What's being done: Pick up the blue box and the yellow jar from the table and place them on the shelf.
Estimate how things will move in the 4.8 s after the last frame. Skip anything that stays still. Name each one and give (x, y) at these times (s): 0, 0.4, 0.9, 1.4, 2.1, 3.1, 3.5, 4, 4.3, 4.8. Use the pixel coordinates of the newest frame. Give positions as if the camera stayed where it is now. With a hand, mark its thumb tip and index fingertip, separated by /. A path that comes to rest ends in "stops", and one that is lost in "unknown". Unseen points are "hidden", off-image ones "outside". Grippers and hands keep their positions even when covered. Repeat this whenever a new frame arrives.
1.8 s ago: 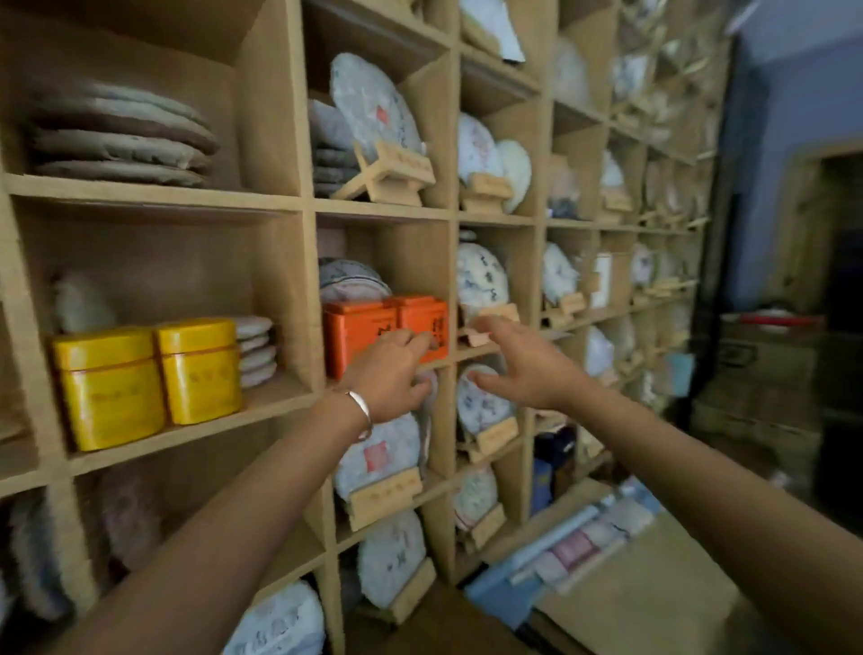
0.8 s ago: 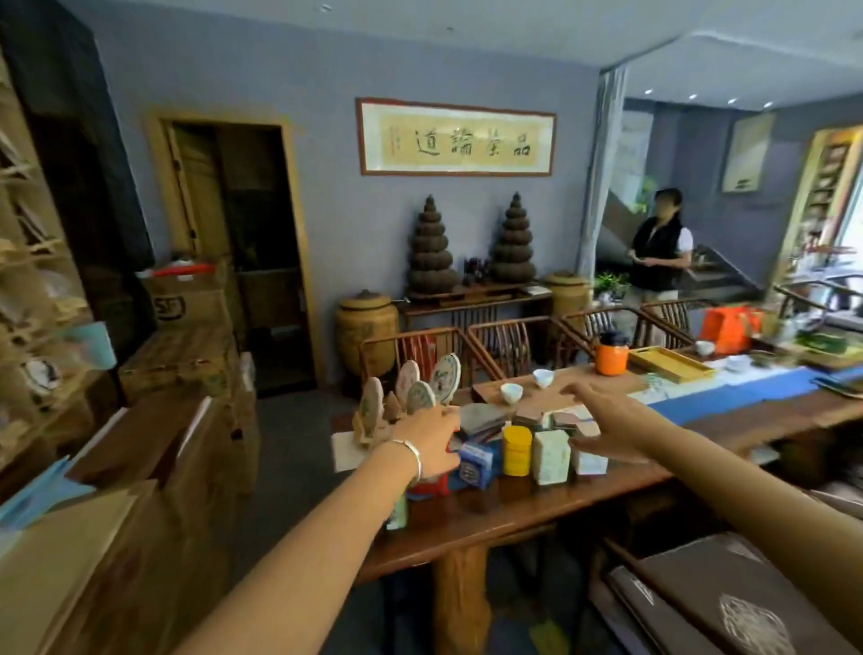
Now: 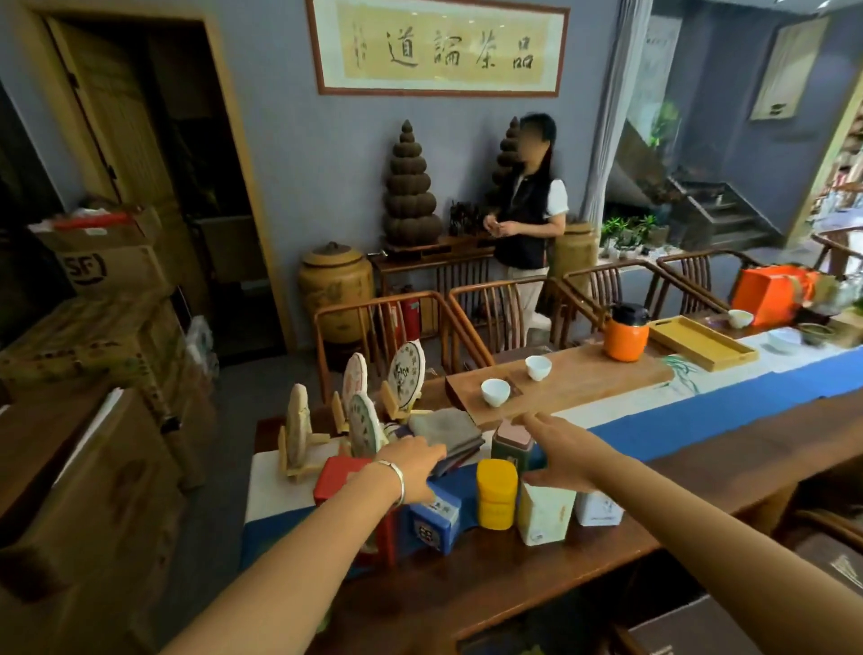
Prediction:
blue square tea tin: (434, 520) (434, 520) (434, 520) (445, 518) (450, 442) hidden hidden hidden hidden hidden
yellow tea jar: (496, 493) (496, 493) (487, 480) (480, 474) (481, 408) outside hidden hidden hidden hidden
left hand: (429, 491)/(435, 455) (434, 491)/(442, 450) (441, 507)/(447, 472) (431, 519)/(445, 486) (458, 442)/(433, 418) unknown
right hand: (518, 475)/(512, 420) (487, 464)/(485, 415) (490, 493)/(479, 447) (479, 489)/(474, 444) (480, 415)/(478, 379) unknown

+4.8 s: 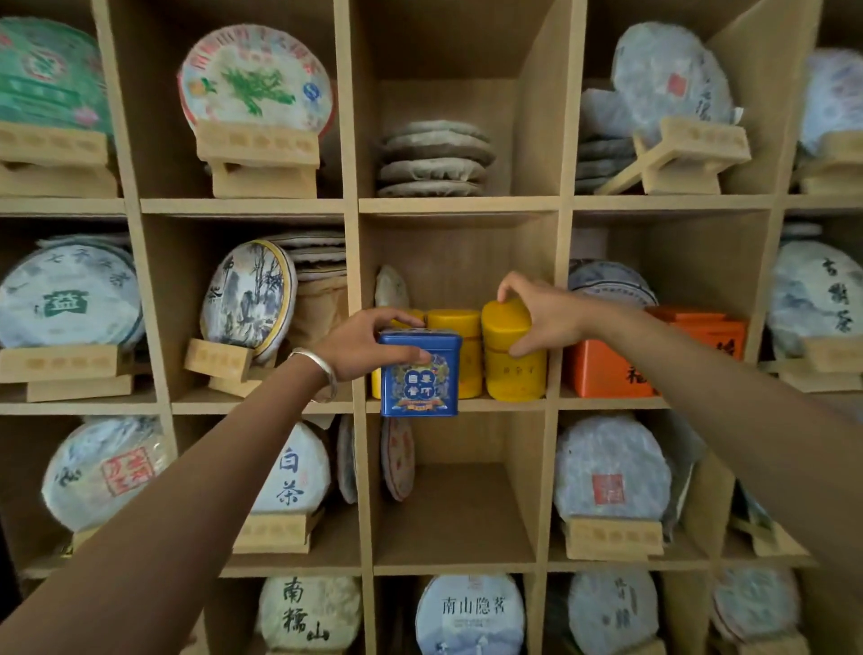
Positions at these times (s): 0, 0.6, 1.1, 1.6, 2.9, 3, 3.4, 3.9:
blue square tea tin: (419, 374) (456, 396) (444, 413) (437, 405) (415, 424) (418, 422) (424, 419) (429, 413)
left hand: (423, 355)/(423, 326) (458, 378)/(460, 350) (448, 393)/(451, 365) (441, 387)/(444, 359) (423, 404)/(426, 375) (425, 402)/(428, 375) (430, 400)/(431, 372) (432, 394)/(435, 364)
right hand: (505, 353)/(497, 302) (498, 357)/(496, 308) (517, 382)/(495, 306) (517, 381)/(497, 309) (467, 365)/(464, 305) (467, 365)/(463, 304) (465, 365)/(462, 302) (475, 314)/(479, 280)

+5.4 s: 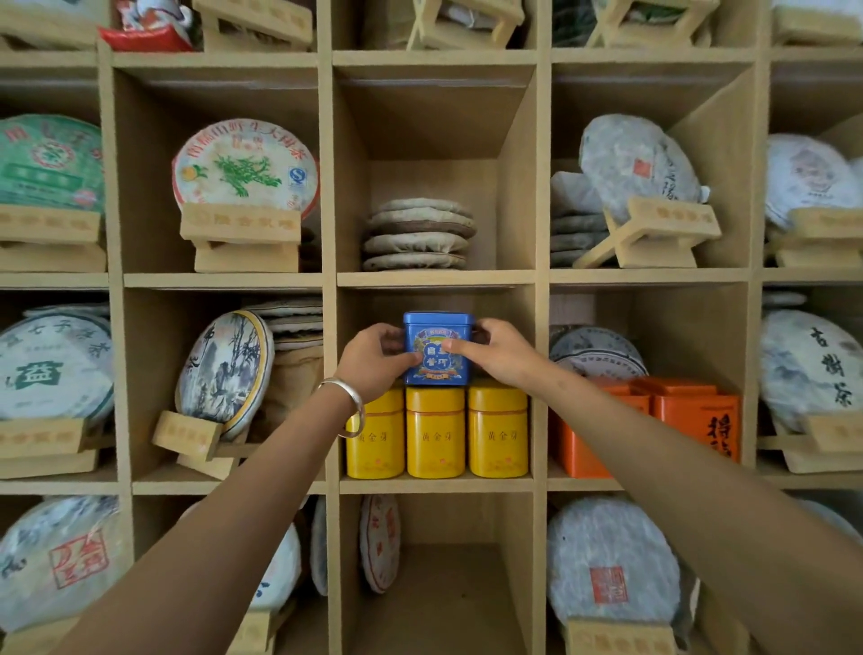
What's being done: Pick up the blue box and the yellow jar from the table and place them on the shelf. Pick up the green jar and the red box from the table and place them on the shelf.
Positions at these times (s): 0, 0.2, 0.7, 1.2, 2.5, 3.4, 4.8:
left hand: (419, 353)/(405, 333) (414, 356)/(397, 334) (415, 355)/(400, 335) (417, 352)/(393, 328) (588, 419)/(589, 366) unknown
right hand: (443, 343)/(454, 329) (437, 343)/(449, 327) (438, 339)/(452, 330) (435, 340)/(452, 329) (638, 434)/(666, 358) unknown

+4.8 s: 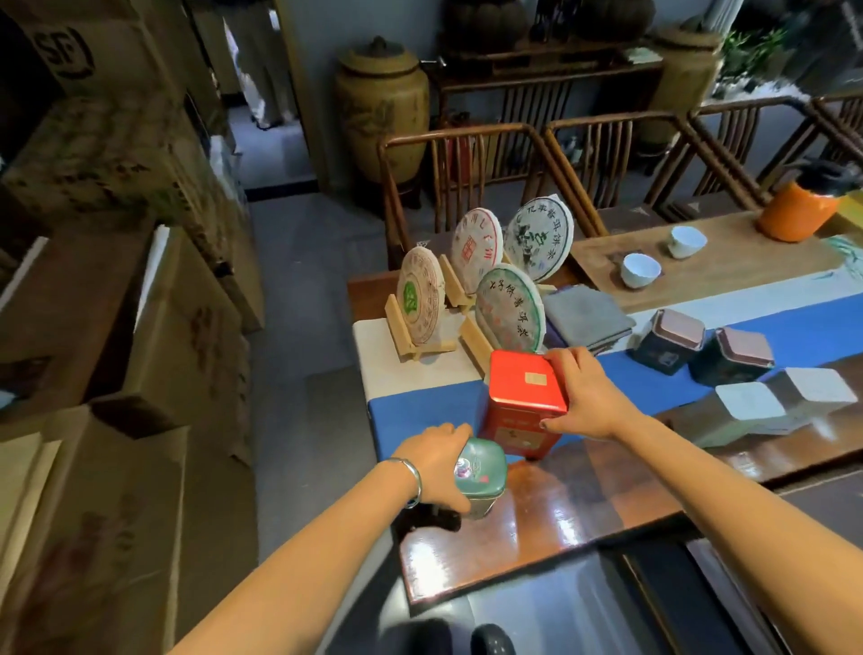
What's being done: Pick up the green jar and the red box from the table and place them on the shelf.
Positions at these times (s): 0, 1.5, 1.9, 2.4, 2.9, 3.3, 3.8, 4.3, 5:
green and white tea jar: (479, 477) outside hidden hidden hidden hidden hidden hidden hidden
red rectangular tea tin: (522, 402) (256, 582) hidden hidden hidden hidden hidden hidden hidden
left hand: (467, 505)/(460, 453) outside unknown
right hand: (541, 422)/(544, 357) (254, 595)/(175, 479) unknown

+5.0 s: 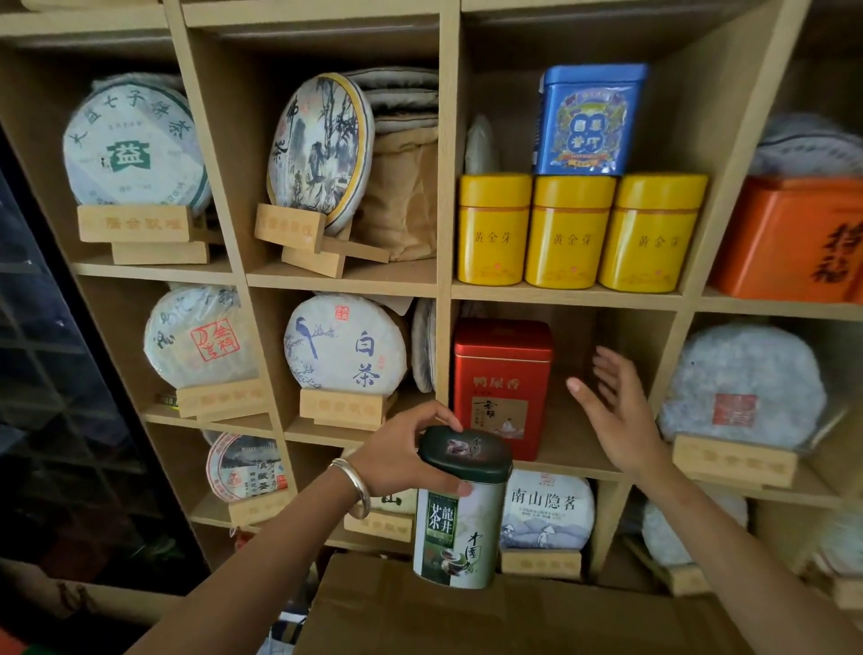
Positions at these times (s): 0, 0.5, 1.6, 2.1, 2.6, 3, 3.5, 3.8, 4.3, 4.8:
green and white tea jar: (460, 508) (607, 550) (638, 424) (626, 413) (625, 408) (623, 408) (626, 404) stops
left hand: (465, 491)/(461, 432) (590, 496)/(581, 429) (575, 464)/(564, 438) (571, 460)/(554, 439) (568, 466)/(552, 467) (568, 459)/(548, 458) (568, 457)/(548, 458) (565, 457)/(547, 456) (563, 455)/(546, 468) (565, 454)/(549, 468)
right hand: (569, 384)/(591, 348) (571, 550)/(607, 469) (599, 442)/(633, 396) (597, 443)/(642, 412) (605, 468)/(634, 456) (611, 472)/(624, 477) (609, 469)/(622, 474) stops

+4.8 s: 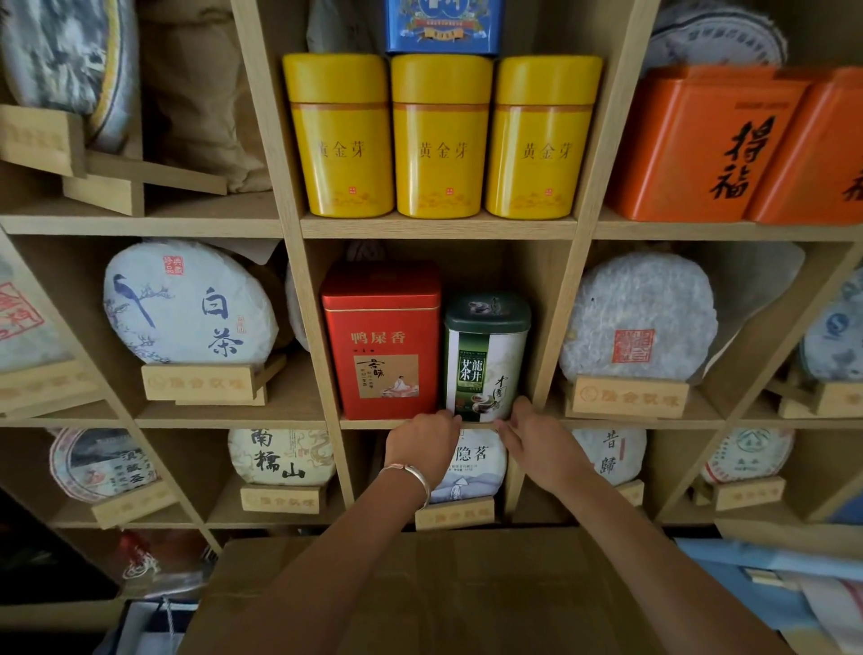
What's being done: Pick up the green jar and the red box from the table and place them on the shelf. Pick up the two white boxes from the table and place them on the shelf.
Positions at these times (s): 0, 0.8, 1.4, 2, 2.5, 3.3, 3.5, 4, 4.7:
green and white tea jar: (485, 357) (439, 365) (439, 365) (439, 365) (439, 365) hidden hidden hidden hidden
red rectangular tea tin: (384, 340) (390, 340) (386, 342) (388, 341) (366, 348) hidden hidden hidden hidden
left hand: (457, 410)/(444, 425) (374, 416)/(359, 426) (368, 419)/(351, 427) (375, 414)/(350, 430) (417, 462)/(402, 446) unknown
right hand: (497, 417)/(512, 419) (391, 442)/(401, 425) (390, 440)/(399, 422) (384, 439)/(396, 418) (451, 468)/(459, 447) unknown

